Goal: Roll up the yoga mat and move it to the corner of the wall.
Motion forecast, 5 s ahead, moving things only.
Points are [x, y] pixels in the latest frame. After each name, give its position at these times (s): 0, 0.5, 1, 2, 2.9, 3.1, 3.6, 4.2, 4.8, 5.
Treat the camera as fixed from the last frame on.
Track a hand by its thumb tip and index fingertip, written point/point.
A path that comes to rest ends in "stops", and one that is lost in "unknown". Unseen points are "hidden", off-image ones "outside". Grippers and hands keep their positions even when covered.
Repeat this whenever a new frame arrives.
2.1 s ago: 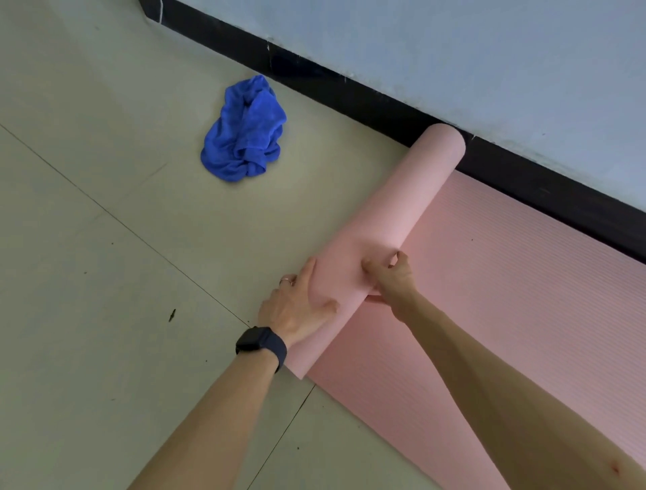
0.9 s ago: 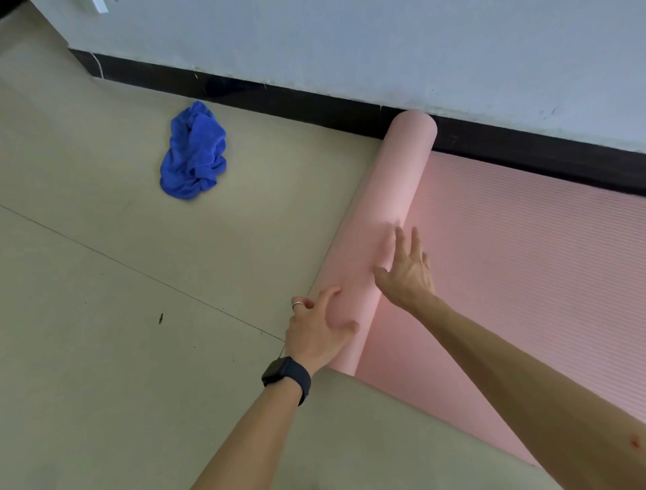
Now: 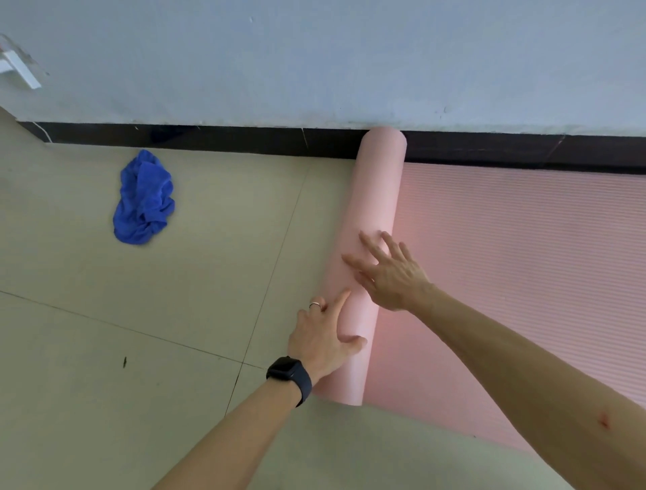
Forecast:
pink yoga mat: [363, 258] [410, 267] [462, 275] [618, 306] outside outside outside outside outside outside
left hand: [360, 334]/[343, 287] [402, 314]/[372, 273] [477, 358]/[450, 314] [626, 356]/[555, 303] outside outside outside outside outside outside
right hand: [356, 269]/[346, 251] [425, 269]/[416, 251] [475, 292]/[447, 265] outside/[613, 303] outside outside outside outside outside outside

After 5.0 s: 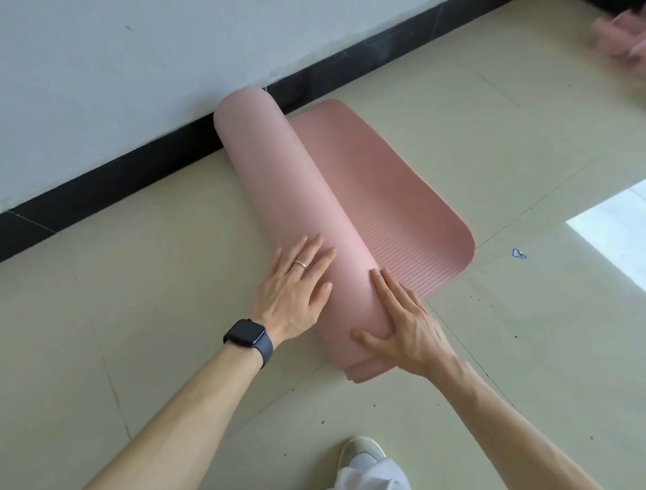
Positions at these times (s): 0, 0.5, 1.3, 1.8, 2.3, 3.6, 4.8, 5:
pink yoga mat: [308, 224] [346, 207] [340, 196] [328, 199] [301, 210] [379, 172] [278, 262] [278, 260]
left hand: [326, 282]/[329, 247] [392, 246]/[398, 220] [389, 253]/[374, 219] [368, 267]/[362, 235] [354, 274]/[293, 273] [397, 205]/[348, 209] [269, 331]/[228, 268] [279, 273]/[252, 242]
right hand: [355, 331]/[378, 265] [453, 305]/[435, 308] [413, 266]/[436, 271] [411, 279]/[418, 282] [370, 267]/[364, 278] [452, 208]/[448, 219] [305, 280]/[312, 296] [313, 223]/[313, 250]

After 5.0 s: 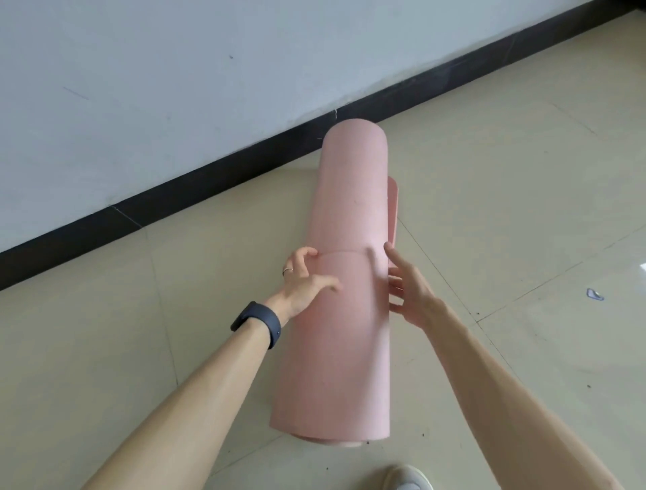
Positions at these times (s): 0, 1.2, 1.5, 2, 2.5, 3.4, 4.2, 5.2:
pink yoga mat: [343, 275] [68, 434] hidden hidden hidden hidden outside outside
left hand: [346, 288]/[319, 255] outside unknown
right hand: [382, 243]/[374, 268] outside/[83, 342] unknown

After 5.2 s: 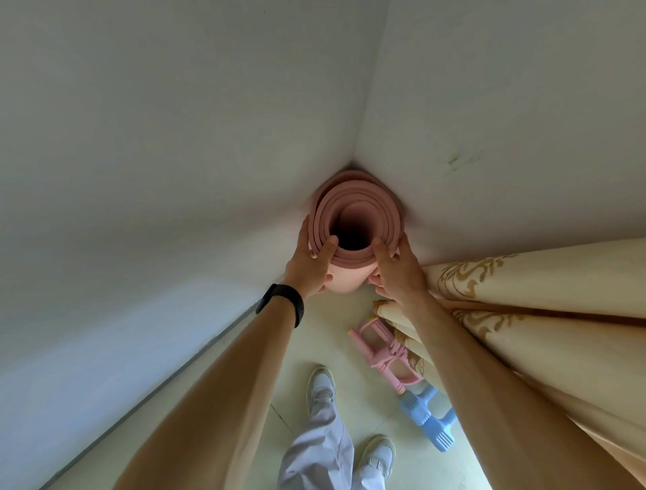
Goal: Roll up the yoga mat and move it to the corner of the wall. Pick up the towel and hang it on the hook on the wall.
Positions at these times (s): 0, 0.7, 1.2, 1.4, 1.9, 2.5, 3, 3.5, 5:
left hand: [339, 234]/[313, 217] [313, 256]/[293, 242] [263, 389]/[261, 349] outside/[124, 469] unknown
right hand: [372, 235]/[383, 229] [360, 270]/[381, 271] [362, 418]/[349, 391] outside unknown

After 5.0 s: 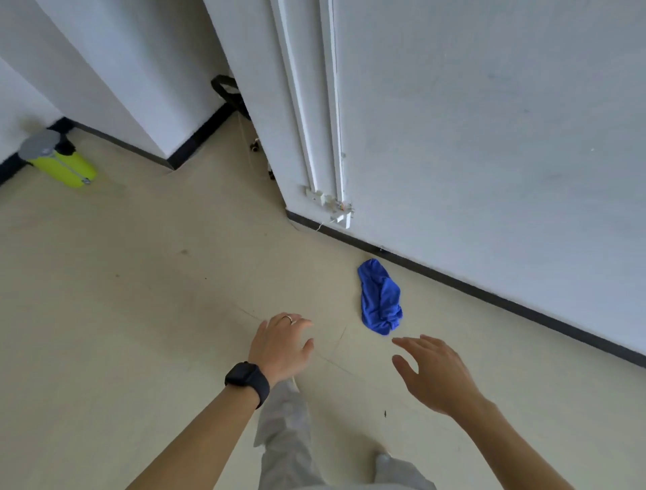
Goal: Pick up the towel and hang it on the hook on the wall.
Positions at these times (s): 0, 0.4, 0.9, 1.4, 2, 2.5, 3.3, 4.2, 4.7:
blue towel: [380, 297] [380, 297] [380, 297] [379, 300] [350, 305] [395, 307] outside hidden hidden
left hand: [311, 336]/[312, 320] [303, 302]/[308, 297] [321, 320]/[324, 312] [330, 330]/[335, 313] [333, 309]/[344, 293] [375, 301]/[370, 300] unknown
right hand: [396, 353]/[393, 334] [360, 331]/[366, 326] [353, 338]/[359, 334] [363, 329]/[371, 320] [359, 321]/[357, 318] [419, 307]/[414, 295] outside unknown

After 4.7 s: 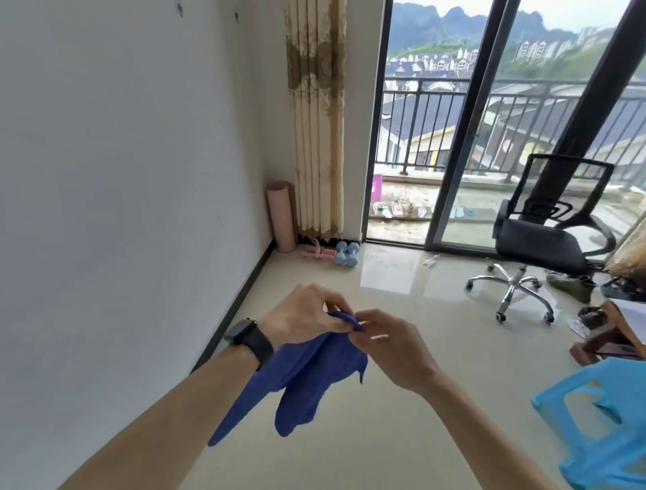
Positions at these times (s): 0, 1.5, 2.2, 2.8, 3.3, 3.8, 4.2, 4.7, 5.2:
blue towel: [308, 369] [336, 159] [265, 123] [218, 95] [197, 71] [190, 67] [198, 80] [194, 85] [191, 79]
left hand: [351, 327]/[353, 320] [298, 148]/[298, 151] [239, 108]/[237, 111] [208, 47]/[203, 51] [185, 14]/[183, 19] [177, 15]/[177, 16] [184, 35]/[183, 29] [198, 80]/[192, 67] [218, 129]/[211, 126]
right hand: [352, 336]/[347, 320] [327, 135]/[325, 138] [258, 92]/[259, 94] [209, 46]/[209, 49] [194, 17]/[194, 17] [187, 13]/[186, 12] [193, 40]/[186, 27] [205, 83]/[200, 64] [230, 125]/[225, 121]

